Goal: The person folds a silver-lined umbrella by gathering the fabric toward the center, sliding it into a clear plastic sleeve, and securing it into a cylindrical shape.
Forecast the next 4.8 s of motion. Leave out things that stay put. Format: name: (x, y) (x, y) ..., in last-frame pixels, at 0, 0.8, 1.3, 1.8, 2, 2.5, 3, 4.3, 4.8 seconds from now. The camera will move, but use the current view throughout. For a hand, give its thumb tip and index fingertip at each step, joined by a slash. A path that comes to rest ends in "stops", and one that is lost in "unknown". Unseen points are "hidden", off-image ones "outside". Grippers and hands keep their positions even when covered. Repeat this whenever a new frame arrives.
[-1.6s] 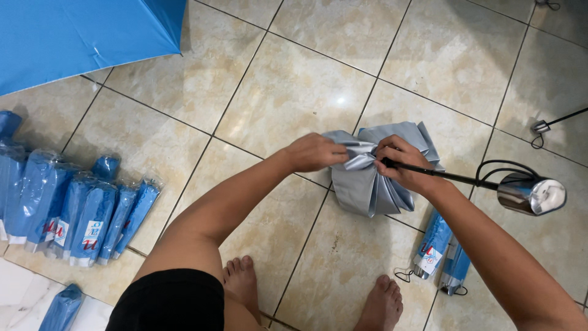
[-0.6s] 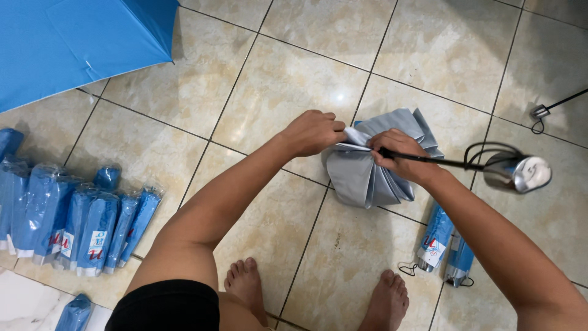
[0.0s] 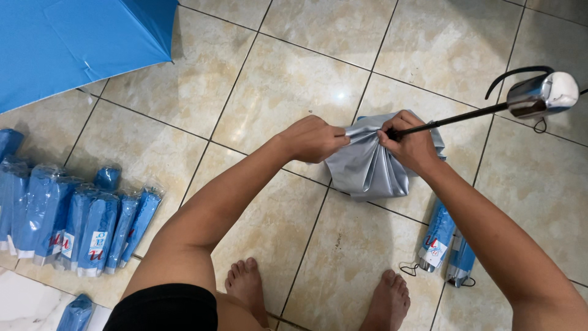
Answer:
silver-lined blue folding umbrella: (381, 154) (381, 147) (383, 145) (385, 143) (383, 139) (379, 143) (385, 144) (398, 112) (396, 141)
left hand: (334, 140)/(338, 142) (322, 125)/(327, 120) (336, 144)/(339, 145) (339, 145)/(345, 147) (354, 164)/(360, 168) (360, 158)/(355, 151) (324, 84)/(324, 81) (351, 89)/(356, 77) (383, 134)/(384, 112)
right hand: (377, 132)/(384, 132) (377, 133)/(385, 132) (387, 122)/(394, 123) (390, 119)/(396, 119) (388, 119)/(392, 119) (381, 130)/(386, 132) (422, 105)/(416, 106) (417, 101)/(426, 104) (359, 109)/(369, 104)

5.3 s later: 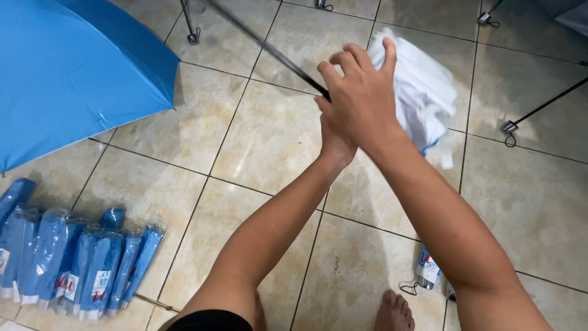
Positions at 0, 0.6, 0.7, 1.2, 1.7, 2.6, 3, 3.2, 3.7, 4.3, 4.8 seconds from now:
silver-lined blue folding umbrella: (412, 87) (352, 51) (352, 59) (349, 112) (322, 101) (323, 101) (325, 107) (317, 116) (305, 129) (330, 102) (343, 98)
left hand: (362, 107)/(364, 98) (300, 62)/(319, 49) (302, 77)/(323, 62) (308, 113)/(330, 95) (282, 111)/(303, 91) (282, 110)/(296, 94) (278, 110)/(297, 94) (278, 111)/(297, 94) (286, 113)/(303, 96) (282, 109)/(300, 90) (288, 109)/(303, 96)
right hand: (324, 102)/(324, 76) (360, 141)/(377, 110) (363, 137)/(383, 105) (349, 175)/(388, 136) (351, 187)/(384, 133) (353, 153)/(376, 132) (350, 160)/(374, 151) (347, 198)/(380, 173) (354, 196)/(388, 164) (374, 162)/(398, 147) (390, 139)/(405, 108)

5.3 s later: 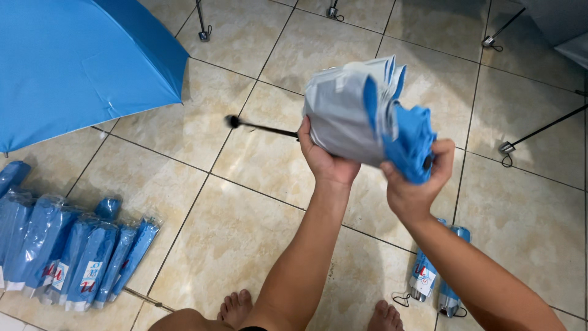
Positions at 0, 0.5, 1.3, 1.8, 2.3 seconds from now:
silver-lined blue folding umbrella: (356, 115) (349, 137) (342, 139) (350, 127) (343, 116)
left hand: (306, 115)/(328, 103) (305, 125)/(327, 107) (300, 126)/(323, 106) (297, 123)/(319, 104) (288, 119)/(308, 101)
right hand: (385, 168)/(427, 156) (356, 225)/(423, 203) (358, 199)/(380, 181) (354, 190)/(407, 172) (368, 171)/(395, 162)

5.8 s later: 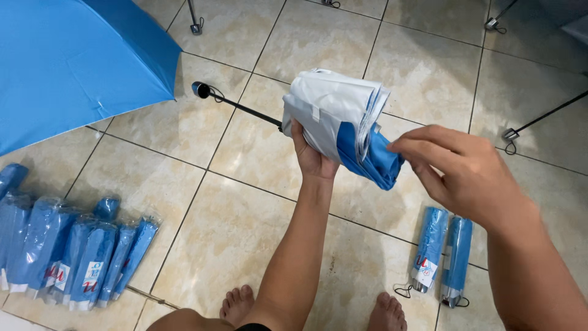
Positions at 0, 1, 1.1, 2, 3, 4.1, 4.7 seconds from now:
silver-lined blue folding umbrella: (335, 121) (331, 106) (330, 106) (337, 92) (338, 101) (334, 112) (348, 130)
left hand: (295, 118)/(314, 99) (285, 103)/(299, 90) (286, 103)/(298, 91) (301, 97)/(306, 90) (298, 95)/(302, 89) (303, 99)/(299, 107) (327, 100)/(324, 106)
right hand: (408, 157)/(390, 150) (343, 152)/(369, 119) (344, 135)/(368, 106) (379, 88)/(371, 78) (396, 89)/(391, 82) (358, 134)/(349, 114) (370, 145)/(373, 130)

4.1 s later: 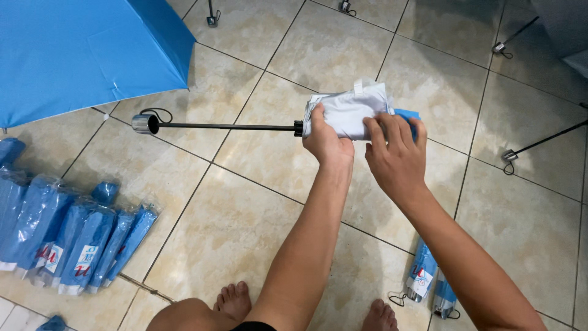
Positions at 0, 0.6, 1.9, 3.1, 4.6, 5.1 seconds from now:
silver-lined blue folding umbrella: (354, 115) (364, 134) (363, 145) (373, 144) (383, 125) (388, 104)
left hand: (325, 99)/(317, 107) (347, 102)/(342, 108) (350, 148)/(343, 133) (349, 145)/(345, 144) (357, 130)/(349, 134) (360, 113)/(343, 124)
right hand: (374, 139)/(369, 119) (383, 151)/(388, 136) (383, 163)/(386, 146) (392, 160)/(399, 145) (388, 141)/(391, 144) (382, 143)/(398, 141)

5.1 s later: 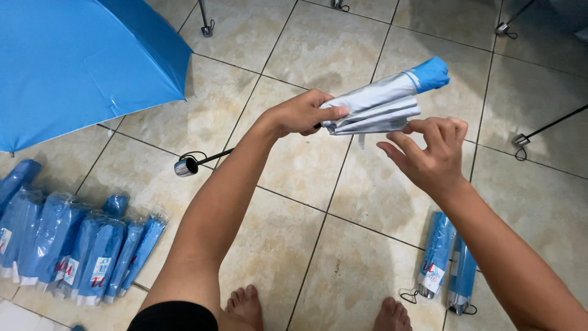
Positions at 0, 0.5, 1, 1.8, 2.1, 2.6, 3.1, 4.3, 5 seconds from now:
silver-lined blue folding umbrella: (377, 99) (381, 111) (389, 114) (402, 109) (394, 111) (390, 112) (402, 100) (393, 140) (400, 153)
left hand: (350, 111)/(334, 124) (354, 121)/(333, 126) (360, 123)/(339, 125) (367, 123)/(362, 124) (361, 124)/(355, 127) (356, 122)/(337, 127) (359, 113)/(346, 121) (370, 142)/(356, 150) (376, 161)/(371, 142)
right hand: (376, 139)/(391, 136) (395, 147)/(405, 142) (397, 139)/(400, 148) (371, 133)/(369, 138) (378, 135)/(375, 133) (460, 121)/(470, 128) (386, 146)/(403, 126) (415, 130)/(413, 129) (419, 134)/(421, 140)

